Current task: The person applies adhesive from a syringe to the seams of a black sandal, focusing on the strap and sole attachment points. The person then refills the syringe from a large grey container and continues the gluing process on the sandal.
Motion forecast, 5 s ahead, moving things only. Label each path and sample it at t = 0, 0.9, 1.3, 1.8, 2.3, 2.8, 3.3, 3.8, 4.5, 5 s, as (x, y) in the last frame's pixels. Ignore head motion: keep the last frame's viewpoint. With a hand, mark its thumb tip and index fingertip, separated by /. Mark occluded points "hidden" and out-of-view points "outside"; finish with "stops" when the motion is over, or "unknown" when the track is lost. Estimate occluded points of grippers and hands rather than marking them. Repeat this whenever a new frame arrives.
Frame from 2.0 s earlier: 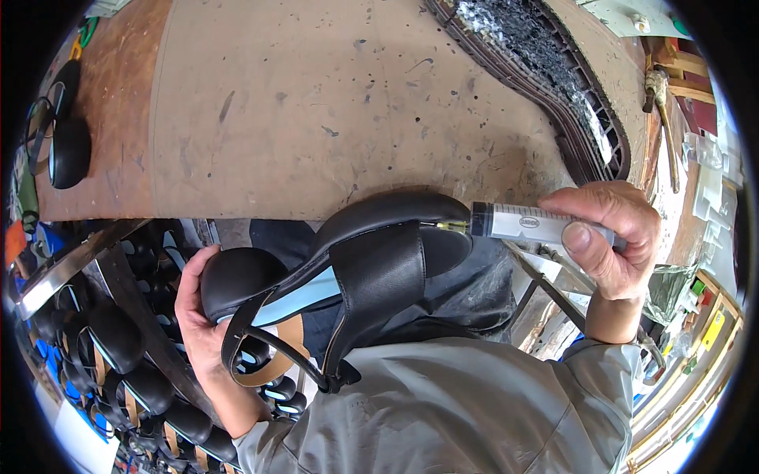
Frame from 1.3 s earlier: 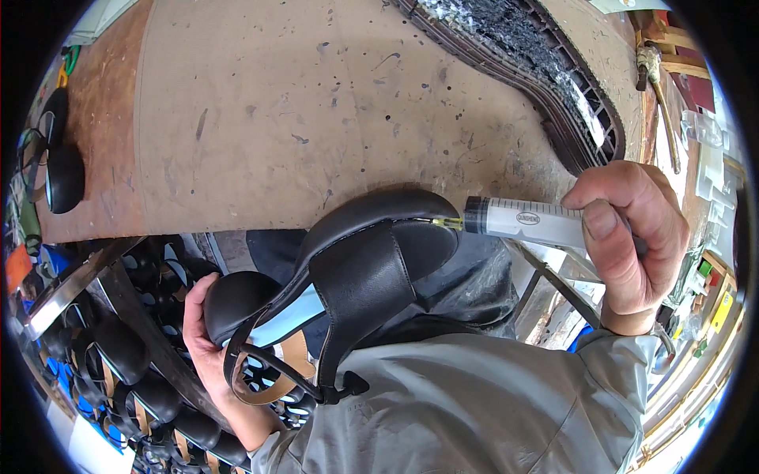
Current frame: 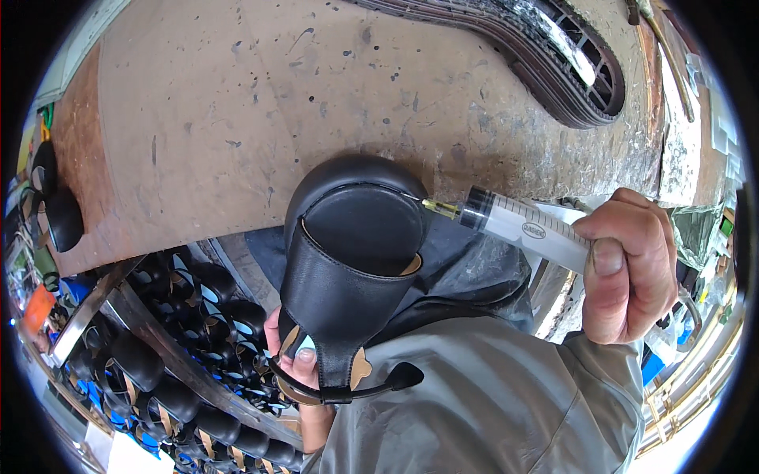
black sandal with light blue insole: (350, 273) (346, 269) (339, 272) (340, 268) (329, 306) (326, 361) (269, 267) (315, 240) (329, 258) (324, 268)
clear plastic syringe: (531, 230) (539, 240) (532, 248) (536, 254) (660, 247) (631, 284) (595, 88) (620, 85) (342, 215) (334, 231)
syringe needle with yellow hub: (436, 206) (455, 212) (448, 225) (455, 233) (688, 150) (660, 208) (520, 0) (563, 42) (283, 233) (272, 244)
left hand: (301, 347)/(282, 307) (340, 346)/(337, 319) (346, 344)/(339, 308) (360, 355)/(353, 309) (343, 397)/(367, 335) (359, 434)/(371, 379) (335, 334)/(320, 288) (396, 297)/(391, 273) (400, 300)/(409, 280) (398, 305)/(407, 284)
right hand: (597, 245)/(587, 227) (585, 254)/(579, 238) (584, 259)/(577, 243) (596, 260)/(585, 248) (648, 314)/(665, 233) (622, 335)/(641, 261) (610, 153)/(607, 78) (641, 123)/(630, 79) (382, 225)/(367, 188) (370, 230)/(366, 196)

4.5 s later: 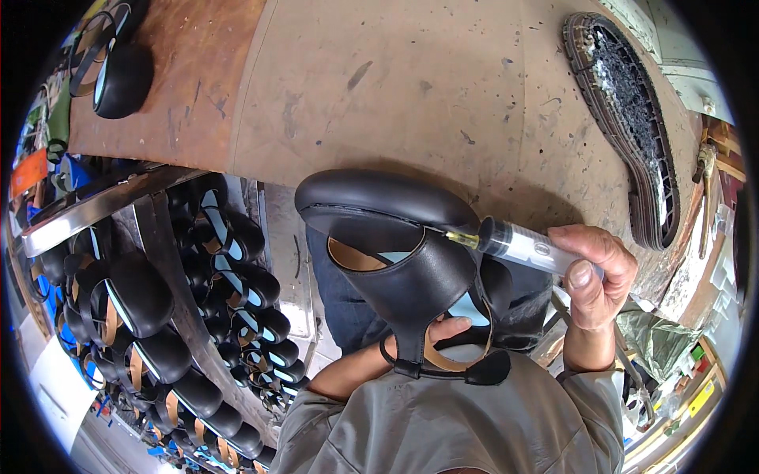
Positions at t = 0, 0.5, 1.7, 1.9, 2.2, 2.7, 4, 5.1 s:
black sandal with light blue insole: (409, 267) (401, 273) (387, 277) (383, 278) (378, 272) (375, 274) (367, 277) (367, 309)
clear plastic syringe: (531, 249) (544, 261) (545, 303) (544, 310) (530, 320) (533, 320) (538, 347) (675, 161)
syringe needle with yellow hub: (458, 237) (464, 245) (480, 278) (483, 285) (479, 285) (480, 287) (488, 316) hidden
left hand: (466, 326)/(476, 311) (462, 330)/(472, 314) (465, 337)/(476, 316) (465, 338)/(477, 315) (468, 337)/(480, 315) (466, 338)/(478, 313) (460, 346)/(473, 316) (391, 379)/(396, 339)
right hand: (574, 271)/(555, 238) (590, 273)/(576, 249) (581, 315)/(577, 301) (578, 325)/(576, 310) (556, 347)/(568, 326) (564, 343)/(573, 326) (568, 365)/(573, 351) (670, 182)/(684, 156)

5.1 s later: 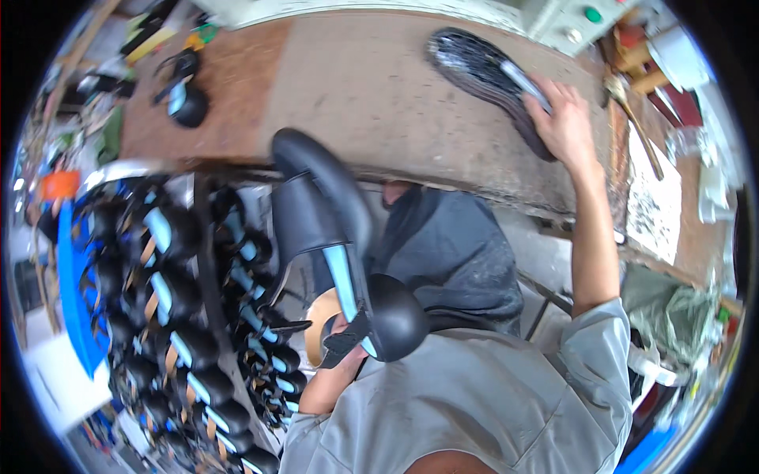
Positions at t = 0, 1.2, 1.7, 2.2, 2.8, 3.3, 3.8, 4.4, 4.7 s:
black sandal with light blue insole: (334, 243) (201, 428) outside outside stops
clear plastic syringe: (524, 83) hidden hidden hidden (512, 88) (528, 95) (385, 298) (361, 337) (434, 294)
syringe needle with yellow hub: hidden hidden hidden hidden hidden hidden (319, 291) (281, 336) (396, 305)
left hand: (362, 319)/(365, 286) (270, 471)/(242, 432) outside outside (313, 309)/(299, 296) (403, 289)/(394, 270) (392, 301)/(434, 284) (366, 346)/(381, 375) (447, 330)/(459, 303)
right hand: (527, 98)/(532, 76) (370, 107)/(368, 97) (362, 80)/(363, 69) (366, 106)/(366, 94) (511, 109)/(526, 81) (530, 112)/(532, 88) (425, 316)/(404, 305) (419, 376)/(424, 364) (453, 323)/(439, 276)

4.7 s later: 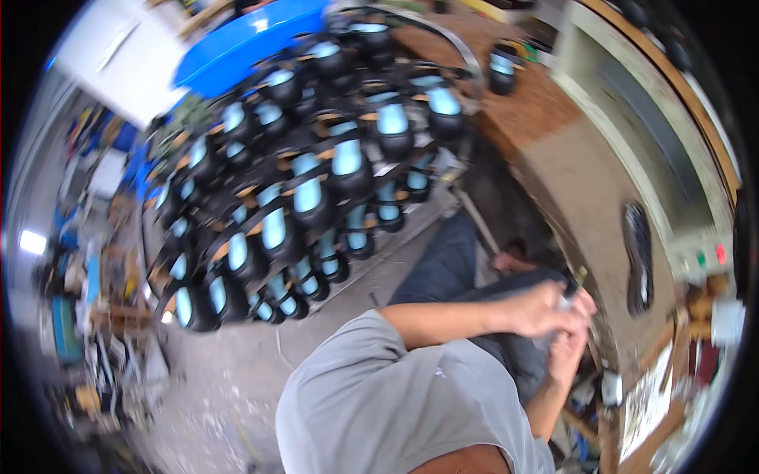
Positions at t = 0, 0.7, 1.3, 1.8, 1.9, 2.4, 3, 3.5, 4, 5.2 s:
clear plastic syringe: (565, 303) (549, 305) hidden hidden hidden hidden (682, 288) (642, 309) (640, 319) (547, 318)
large grey adhesive bottle: hidden hidden hidden hidden hidden (565, 374) (646, 248) (618, 235) (623, 244) (586, 233)
syringe needle with yellow hub: (581, 275) hidden hidden hidden hidden hidden hidden hidden (586, 175) (586, 175)
left hand: (575, 318)/(582, 313) (562, 278)/(563, 288) (608, 287)/(613, 283) (604, 295)/(613, 288) (605, 294)/(614, 289) (591, 208)/(588, 204) (606, 216)/(607, 183) (610, 274)/(642, 241) (618, 292)/(648, 266) (572, 293)/(573, 300)
right hand: (551, 334)/(555, 306) (537, 313)/(541, 304) (538, 348)/(539, 355) (525, 362)/(529, 368) (525, 361)/(530, 367) (575, 381)/(586, 384) (662, 285)/(683, 270) (631, 310)/(653, 297) (631, 332)/(652, 320) (518, 349)/(525, 336)

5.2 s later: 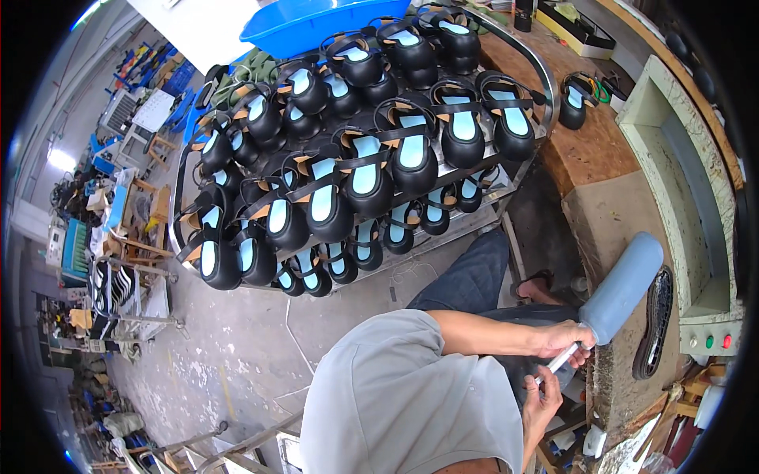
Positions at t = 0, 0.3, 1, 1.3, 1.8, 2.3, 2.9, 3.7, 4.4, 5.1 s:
clear plastic syringe: (562, 358) (558, 356) (606, 347) (604, 359) (629, 332) (650, 336) (630, 361) (648, 338) (645, 333) (643, 327)
large grey adhesive bottle: (620, 288) (640, 285) (728, 317) (725, 335) hidden hidden hidden hidden hidden hidden
left hand: (592, 341)/(590, 348) (588, 353)/(589, 350) (645, 385)/(666, 358) (645, 403)/(670, 373) (690, 350)/(709, 305) (714, 340)/(729, 278) (702, 381)/(723, 297) (713, 334)/(718, 264) (707, 333)/(717, 263) (702, 336)/(711, 273)
right hand: (528, 380)/(537, 370) (526, 366)/(535, 357) (585, 335)/(594, 326) (589, 343)/(597, 337) (606, 336)/(618, 304) (613, 323)/(617, 306) (573, 338)/(591, 326) (635, 328)/(601, 307) (629, 322)/(584, 323) (628, 319)/(585, 326)

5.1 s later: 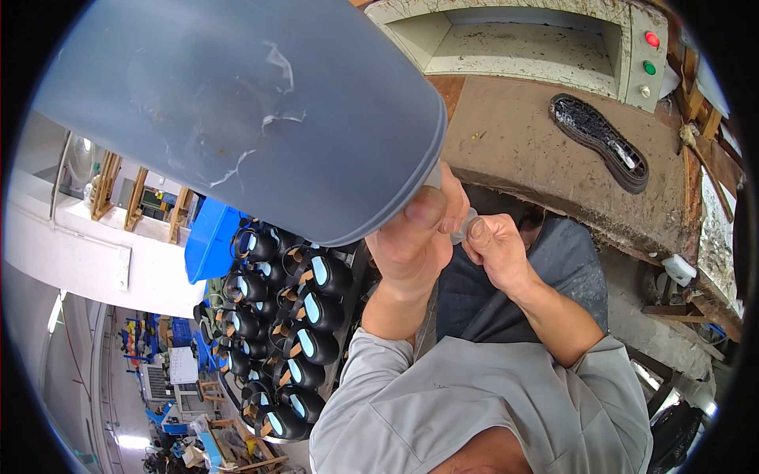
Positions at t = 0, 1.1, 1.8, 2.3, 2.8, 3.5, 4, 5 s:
clear plastic syringe: (463, 225) (512, 212) (617, 201) (581, 120) (664, 234) (623, 293) (630, 295) (649, 301)
large grey adhesive bottle: (261, 113) (375, 57) (554, 151) (551, 124) (630, 211) (610, 289) (615, 283) (629, 268)
left hand: (411, 199)/(426, 120) (504, 161)/(487, 125) (581, 155)/(610, 167) (569, 159)/(516, 98) (628, 265)/(621, 173) (593, 185)/(587, 161) (597, 188)/(590, 165) (491, 180)/(495, 180)
right hand: (475, 223)/(480, 257) (533, 207)/(507, 200) (626, 211)/(641, 201) (592, 134)/(611, 128) (633, 242)/(664, 186) (623, 295)/(634, 294) (625, 288)/(629, 293) (656, 288)/(654, 287)

